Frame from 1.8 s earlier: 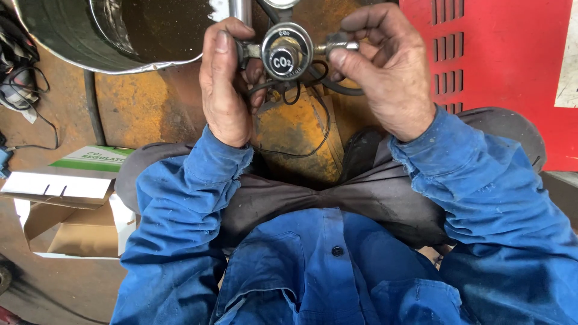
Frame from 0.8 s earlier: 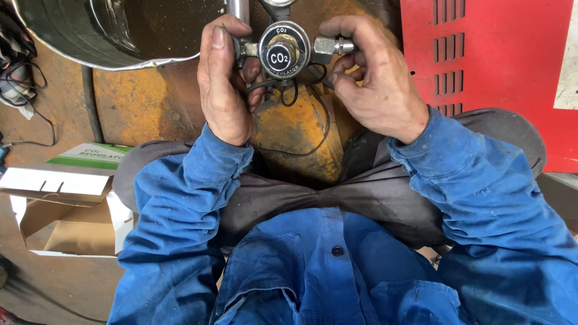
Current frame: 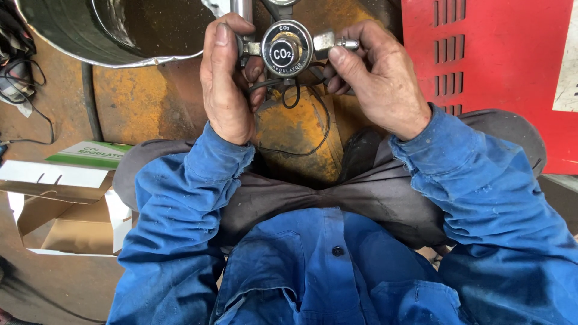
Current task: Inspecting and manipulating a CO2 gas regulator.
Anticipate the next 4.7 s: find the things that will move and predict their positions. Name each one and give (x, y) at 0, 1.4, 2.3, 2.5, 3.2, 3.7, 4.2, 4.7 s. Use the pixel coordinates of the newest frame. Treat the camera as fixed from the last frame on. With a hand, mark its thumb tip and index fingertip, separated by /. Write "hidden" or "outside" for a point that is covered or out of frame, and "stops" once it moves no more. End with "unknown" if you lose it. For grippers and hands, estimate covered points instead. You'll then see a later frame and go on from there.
CO2 gas regulator with red band, gauge and flow tube: (286, 47) (312, 47) (320, 50) (323, 54) (324, 68) stops
left hand: (218, 33)/(250, 40) (260, 46)/(259, 11) (293, 83)/(294, 51) (289, 87)/(296, 63) (303, 107)/(304, 94) (301, 111)/(303, 96) (300, 98)/(300, 89) (309, 101)/(304, 86)
right hand: (336, 52)/(335, 43) (354, 29)/(353, 34) (359, 32)/(354, 32) (358, 30)/(354, 31) (352, 39)/(347, 36) (355, 53)/(347, 36) (353, 37)/(341, 27) (363, 38)/(359, 39)

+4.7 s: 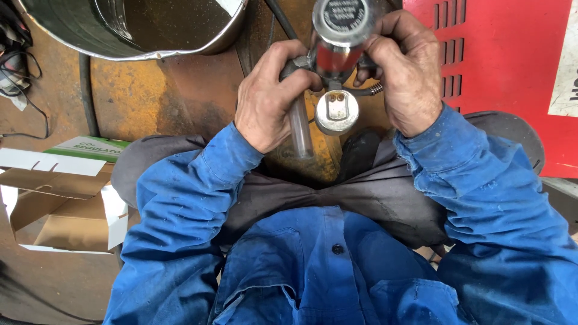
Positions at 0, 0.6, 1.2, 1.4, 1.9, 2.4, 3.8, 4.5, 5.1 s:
CO2 gas regulator with red band, gauge and flow tube: (335, 68) (326, 78) (319, 80) (320, 79) (316, 81) stops
left hand: (316, 98)/(312, 83) (297, 86)/(290, 44) (283, 104)/(292, 49) (284, 106)/(293, 45) (287, 103)/(290, 43) (285, 107)/(291, 42) (287, 103)/(294, 40) stops
right hand: (373, 36)/(368, 38) (364, 45)/(357, 49) (351, 57)/(347, 48) (349, 59)/(345, 49) (340, 65)/(340, 52) (338, 66)/(338, 55) (339, 61)/(336, 51) (338, 63)/(335, 53) (336, 62)/(332, 53)

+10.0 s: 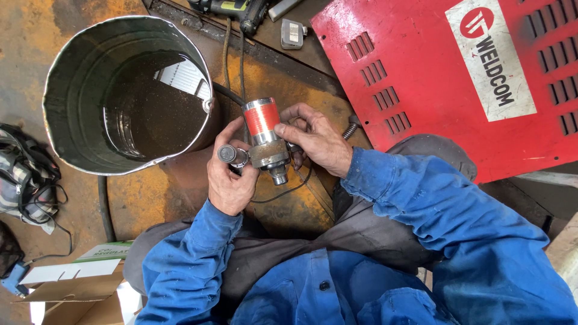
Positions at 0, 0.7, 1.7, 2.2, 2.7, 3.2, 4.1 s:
CO2 gas regulator with red band, gauge and flow tube: (267, 145) (265, 143) (266, 143) (265, 143) (265, 143) (262, 141) (255, 138)
left hand: (255, 159)/(241, 121) (252, 159)/(239, 121) (253, 159)/(238, 121) (253, 156)/(237, 120) (255, 155)/(238, 120) (250, 157)/(236, 121) (239, 157)/(231, 121)
right hand: (277, 130)/(278, 123) (277, 130)/(279, 124) (276, 131)/(279, 125) (277, 133)/(279, 124) (276, 135)/(279, 125) (280, 130)/(279, 121) (281, 135)/(283, 136)

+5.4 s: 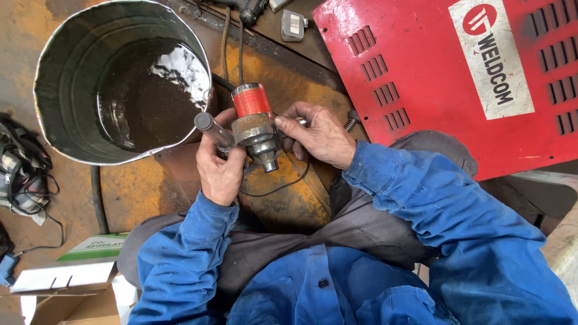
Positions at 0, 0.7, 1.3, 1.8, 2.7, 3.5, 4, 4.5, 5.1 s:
left hand: (239, 148)/(232, 113) (240, 144)/(232, 111) (237, 143)/(229, 111) (236, 141)/(229, 114) (201, 130)/(224, 112) (191, 126)/(231, 128) (183, 132)/(234, 139) (199, 138)/(245, 140) (198, 139)/(244, 134)
right hand: (279, 122)/(281, 127) (278, 126)/(280, 125) (280, 134)/(276, 120) (284, 112)/(287, 129) (272, 125)/(273, 112) (267, 124)/(268, 116) (271, 125)/(274, 118) (277, 119)/(280, 112) (282, 116)/(284, 109)

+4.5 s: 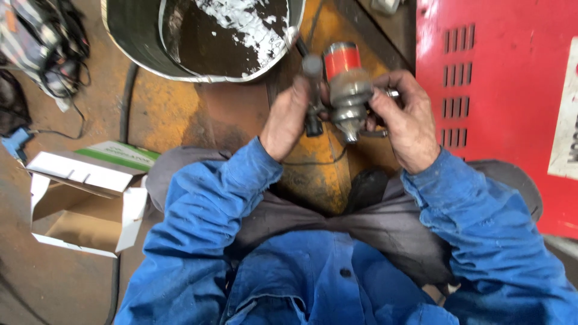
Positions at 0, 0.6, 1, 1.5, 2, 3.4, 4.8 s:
left hand: (296, 81)/(326, 103) (292, 83)/(328, 97) (299, 86)/(325, 102) (299, 77)/(327, 95) (298, 75)/(328, 93) (308, 77)/(331, 77) (306, 73)/(330, 79)
right hand: (372, 93)/(374, 87) (373, 93)/(376, 86) (370, 95)/(373, 91) (371, 91)/(375, 86) (369, 90)/(372, 86) (366, 95)/(371, 85) (360, 101)/(366, 88)

